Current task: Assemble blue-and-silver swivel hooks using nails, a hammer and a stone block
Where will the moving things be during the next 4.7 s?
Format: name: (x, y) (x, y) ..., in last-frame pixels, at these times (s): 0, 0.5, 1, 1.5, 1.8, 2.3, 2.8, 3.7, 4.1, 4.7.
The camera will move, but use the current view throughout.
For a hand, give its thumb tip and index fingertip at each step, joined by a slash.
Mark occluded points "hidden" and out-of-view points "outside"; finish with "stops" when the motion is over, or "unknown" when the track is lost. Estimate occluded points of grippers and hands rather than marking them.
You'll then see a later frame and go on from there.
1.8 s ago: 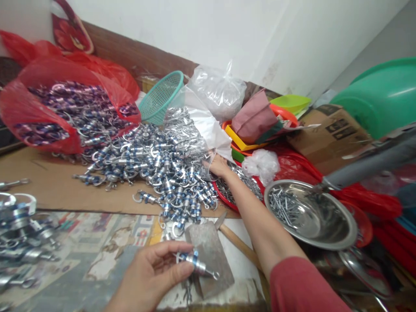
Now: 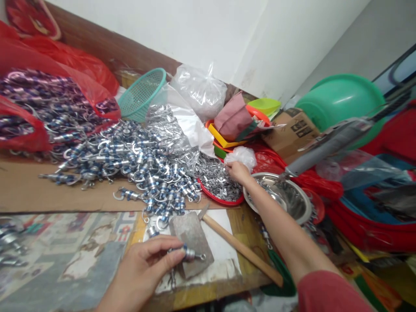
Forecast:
blue-and-silver swivel hook: (187, 254) (188, 251) (188, 254) (189, 253) (189, 253) (190, 251) (185, 250) (189, 255) (187, 266) (185, 263)
left hand: (184, 251)/(187, 250) (186, 248)/(191, 250) (181, 250)/(182, 247) (182, 248)/(184, 254) (181, 249)/(186, 255) (182, 252)/(190, 239) (185, 253)/(192, 238) (181, 253)/(187, 264) (180, 260)/(190, 264) (182, 264)/(179, 238)
right hand: (224, 169)/(225, 166) (223, 184)/(220, 181) (226, 175)/(226, 178) (252, 187)/(250, 179) (231, 191)/(228, 185) (220, 189)/(219, 183) (193, 246)/(202, 233) (193, 271)/(184, 265) (182, 282)/(189, 271) (176, 291)/(189, 266)

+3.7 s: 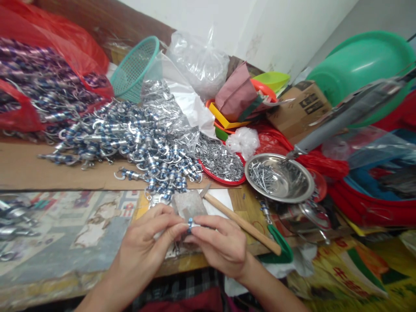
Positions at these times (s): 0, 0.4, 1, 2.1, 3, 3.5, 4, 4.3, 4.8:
wooden-handled hammer: (238, 220) (238, 220) (238, 220) (238, 220) (238, 220) (237, 215) (232, 247) (227, 213) (226, 220)
blue-and-silver swivel hook: (190, 225) (188, 235) (186, 233) (181, 234) (178, 232) (181, 236) (180, 237) (182, 236) (188, 233)
left hand: (182, 224)/(188, 233) (181, 229)/(190, 233) (183, 233)/(180, 212) (181, 228)/(177, 192) (180, 228)/(178, 194) (181, 229)/(177, 194) (182, 227)/(177, 192) (182, 227)/(182, 225) (183, 230)/(186, 234)
right hand: (194, 240)/(185, 233) (183, 248)/(189, 238) (178, 255)/(190, 236) (185, 226)/(183, 233) (194, 247)/(176, 237) (233, 219)/(231, 207) (233, 248)/(212, 225) (216, 204)/(211, 191) (228, 168)/(225, 169)

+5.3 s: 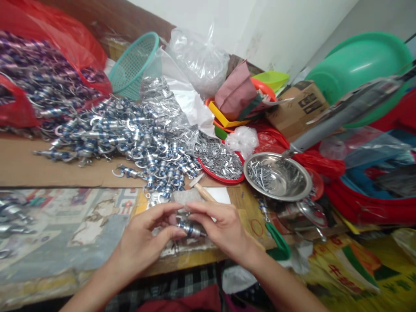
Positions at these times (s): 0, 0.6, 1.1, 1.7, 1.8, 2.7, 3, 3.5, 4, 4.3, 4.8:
wooden-handled hammer: (218, 206) (218, 206) (218, 206) (218, 206) (218, 206) (218, 206) (218, 206) (218, 206) (223, 220) (226, 227) (233, 216)
blue-and-silver swivel hook: (187, 228) (186, 229) (184, 225) (178, 226) (176, 225) (185, 222) stops
left hand: (180, 227)/(184, 210) (182, 227)/(189, 228) (178, 218)/(182, 224) (177, 226)/(172, 200) (175, 222)/(168, 197) (189, 217)/(180, 197) (186, 219)/(175, 203) stops
right hand: (194, 214)/(183, 205) (192, 224)/(191, 198) (199, 238)/(183, 233) (186, 241)/(178, 230) (180, 246)/(189, 214) (224, 171)/(219, 168) (229, 168)/(225, 168) (188, 214)/(182, 219) (187, 203)/(180, 200) (213, 208)/(209, 204) (229, 218)/(223, 193)

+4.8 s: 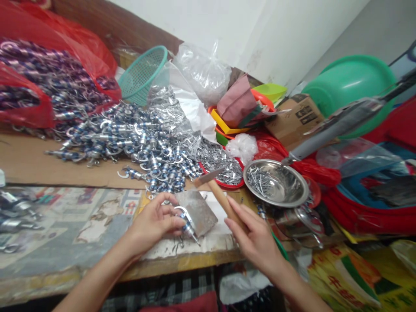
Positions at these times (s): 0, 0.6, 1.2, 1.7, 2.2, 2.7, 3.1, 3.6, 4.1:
wooden-handled hammer: (234, 218) (231, 243) (236, 222) stops
blue-and-silver swivel hook: (186, 223) (187, 225) (190, 225) (197, 222) (191, 221) (198, 221) (197, 223) (185, 222) (188, 226)
left hand: (186, 220)/(175, 204) (187, 220)/(177, 202) (188, 224)/(188, 225) (192, 222)/(197, 222) (191, 225)/(196, 216) (192, 221)/(195, 226) (191, 224)/(195, 234) (193, 224)/(186, 203) (191, 228)/(184, 199)
right hand: (230, 220)/(225, 196) (237, 257)/(226, 231) (224, 175)/(218, 170) (227, 173)/(221, 172) (197, 222)/(199, 209) (211, 236)/(195, 231) (210, 233)/(195, 232) (221, 182)/(215, 181) (223, 171)/(220, 170)

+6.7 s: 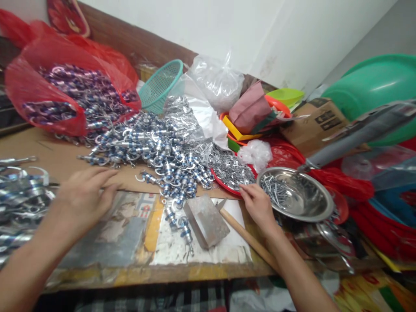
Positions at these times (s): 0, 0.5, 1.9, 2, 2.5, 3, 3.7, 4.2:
blue-and-silver swivel hook: (150, 179) (142, 182) (203, 232) (204, 233) (207, 243) (205, 250) (200, 248) (197, 253)
left hand: (129, 180)/(129, 172) (138, 177)/(132, 181) (196, 234)/(203, 242) (193, 235)/(204, 240) (199, 234)/(205, 243) (199, 239)/(207, 247) (197, 237)/(201, 229) (190, 241)/(203, 219)
right hand: (239, 191)/(235, 187) (235, 180)/(231, 178) (214, 245)/(204, 239) (211, 246)/(203, 238) (202, 249)/(204, 240) (220, 263)/(203, 253) (212, 253)/(199, 246) (208, 255)/(197, 250)

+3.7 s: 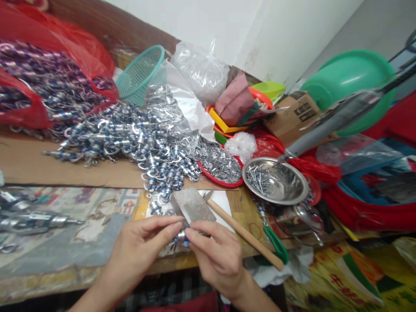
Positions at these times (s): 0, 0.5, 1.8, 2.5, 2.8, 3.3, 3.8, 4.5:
wooden-handled hammer: (240, 229) (240, 229) (240, 229) (240, 229) (237, 227) (239, 240) (231, 212) (230, 214)
blue-and-silver swivel hook: (183, 237) (179, 242) (186, 227) (187, 228) (186, 227) (186, 229) (187, 228) (193, 222)
left hand: (182, 227)/(185, 220) (173, 231)/(186, 208) (187, 223)/(175, 188) (187, 223)/(175, 189) (188, 222)/(175, 189) (188, 222)/(174, 188) (185, 223)/(186, 220) (188, 223)/(195, 219)
right hand: (196, 241)/(182, 236) (192, 243)/(180, 239) (215, 179)/(211, 176) (212, 201)/(206, 194) (223, 216)/(222, 209) (215, 236)/(202, 209) (214, 186)/(208, 185) (226, 170)/(222, 170)

